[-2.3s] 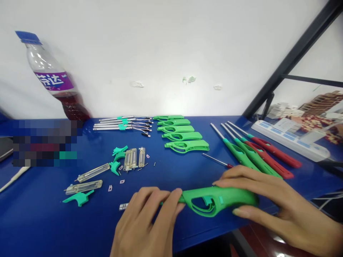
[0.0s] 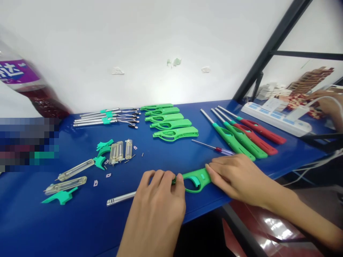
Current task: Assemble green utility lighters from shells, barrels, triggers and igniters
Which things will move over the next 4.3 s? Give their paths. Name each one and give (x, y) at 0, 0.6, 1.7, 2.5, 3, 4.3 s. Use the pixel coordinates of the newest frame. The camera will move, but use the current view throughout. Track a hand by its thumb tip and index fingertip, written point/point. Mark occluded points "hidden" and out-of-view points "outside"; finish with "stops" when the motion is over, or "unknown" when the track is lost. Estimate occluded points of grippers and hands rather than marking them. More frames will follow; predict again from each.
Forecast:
green utility lighter with metal barrel: (189, 183) (184, 186) (177, 193) (172, 186) (180, 194) (178, 193)
left hand: (166, 191)/(182, 178) (159, 194)/(178, 183) (164, 194)/(171, 199) (157, 187)/(165, 187) (175, 196)/(179, 180) (155, 186)/(163, 190)
right hand: (206, 169)/(219, 184) (207, 187)/(215, 184) (194, 200)/(189, 184) (204, 193)/(196, 179) (191, 198)/(187, 192) (186, 213)/(178, 180)

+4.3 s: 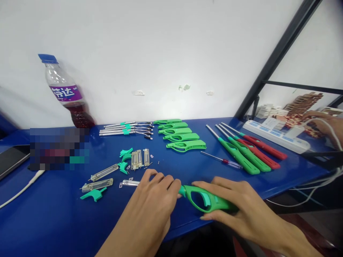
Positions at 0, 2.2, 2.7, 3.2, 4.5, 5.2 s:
green utility lighter with metal barrel: (194, 196) hidden hidden (180, 201) (146, 201) (146, 203)
small screwdriver with red and purple handle: (222, 161) (222, 161) (222, 161) (222, 161) (222, 161) (210, 157)
left hand: (173, 188)/(180, 193) (149, 174)/(165, 162) (147, 175)/(163, 164) (169, 198)/(183, 188) (148, 201)/(156, 189) (157, 202)/(162, 191)

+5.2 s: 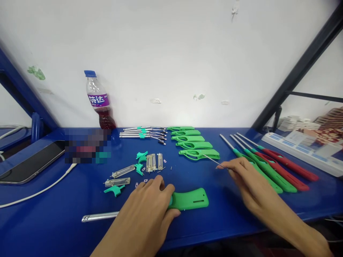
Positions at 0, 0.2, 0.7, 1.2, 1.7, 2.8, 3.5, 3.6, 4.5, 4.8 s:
small screwdriver with red and purple handle: (225, 168) (212, 162) (182, 164) (205, 154) (228, 183) (219, 193) (220, 200) (223, 205) (219, 178) (243, 186)
tiny metal screw: (171, 168) (171, 168) (170, 168) (193, 161) (206, 185) (201, 187) (200, 188) (201, 188) (208, 193) (208, 193)
left hand: (169, 206)/(173, 196) (168, 206)/(173, 195) (168, 203)/(172, 195) (169, 202)/(173, 193) (171, 204)/(176, 194) (170, 201)/(175, 191) (171, 201)/(175, 190) (171, 201)/(175, 190) (176, 207)/(183, 183) (203, 204)/(204, 190)
right hand: (234, 174)/(220, 167) (205, 173)/(202, 168) (169, 170)/(172, 167) (190, 160)/(192, 162) (206, 182)/(208, 186) (206, 187)/(200, 190) (212, 191)/(199, 191) (210, 191)/(200, 192) (216, 178)/(220, 181) (248, 177)/(242, 186)

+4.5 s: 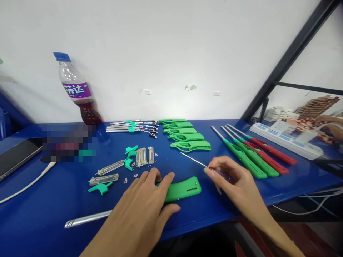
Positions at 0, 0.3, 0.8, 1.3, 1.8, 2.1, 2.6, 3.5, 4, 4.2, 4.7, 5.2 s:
small screwdriver with red and purple handle: (209, 168) (232, 175) (240, 181) (237, 181) (238, 182) (241, 183) (240, 185) (241, 185) (242, 185) (243, 185) (240, 185) (232, 172)
left hand: (168, 200)/(174, 176) (194, 194)/(196, 181) (203, 196)/(201, 183) (194, 192)/(199, 184) stops
right hand: (207, 168)/(210, 171) (237, 166)/(231, 175) (245, 162)/(241, 182) (243, 162)/(239, 183) (243, 165)/(242, 185) (247, 166)/(244, 187) (243, 169)/(241, 189) (245, 168)/(245, 189) (245, 166)/(248, 189) (246, 167)/(247, 190) (243, 168)/(244, 189) (233, 153)/(234, 172)

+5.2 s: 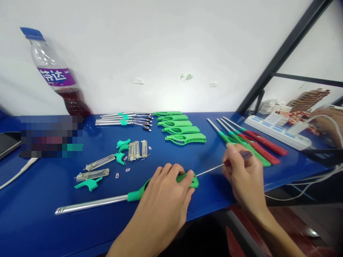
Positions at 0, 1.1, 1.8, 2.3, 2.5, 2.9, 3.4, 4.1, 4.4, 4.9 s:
small screwdriver with red and purple handle: (226, 163) (220, 157) (205, 163) (206, 156) (204, 156) (203, 157) (205, 164) (203, 168) (201, 166) (204, 169)
left hand: (188, 184)/(194, 176) (188, 185)/(193, 176) (188, 183)/(194, 174) (188, 184)/(194, 173) (188, 184)/(194, 174) (189, 184)/(194, 174) (186, 185)/(191, 179) (195, 177)/(199, 179) (192, 177)/(198, 180) (188, 179)/(202, 173)
right hand: (228, 145)/(228, 164) (217, 139)/(220, 142) (214, 150)/(190, 139) (214, 147)/(203, 125) (202, 148)/(205, 137) (208, 150)/(204, 140) (213, 158)/(206, 147) (204, 162)/(208, 149) (202, 163)/(212, 145) (208, 166)/(211, 153)

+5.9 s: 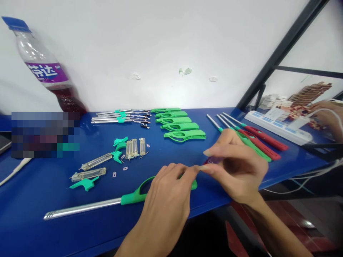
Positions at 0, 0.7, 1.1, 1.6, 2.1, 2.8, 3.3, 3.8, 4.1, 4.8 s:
green utility lighter with metal barrel: (136, 196) (136, 196) (136, 196) (136, 199) (143, 198) (137, 196) stops
small screwdriver with red and purple handle: (207, 163) (205, 165) (204, 163) (193, 156) (202, 164) (211, 166) (213, 161) (212, 157) (211, 165) (211, 160)
left hand: (186, 176)/(201, 169) (186, 177)/(200, 170) (186, 176)/(198, 172) (182, 181)/(197, 174) (189, 185)/(194, 182) (186, 178)/(196, 178) (183, 176)/(194, 176) (184, 177)/(193, 177) stops
right hand: (198, 164)/(203, 153) (210, 161)/(196, 151) (213, 159)/(196, 149) (198, 157)/(177, 142) (211, 163)/(198, 149) (208, 159)/(206, 156) (219, 149)/(209, 134) (201, 155)/(209, 150) (214, 150)/(204, 135) (209, 146)/(215, 150)

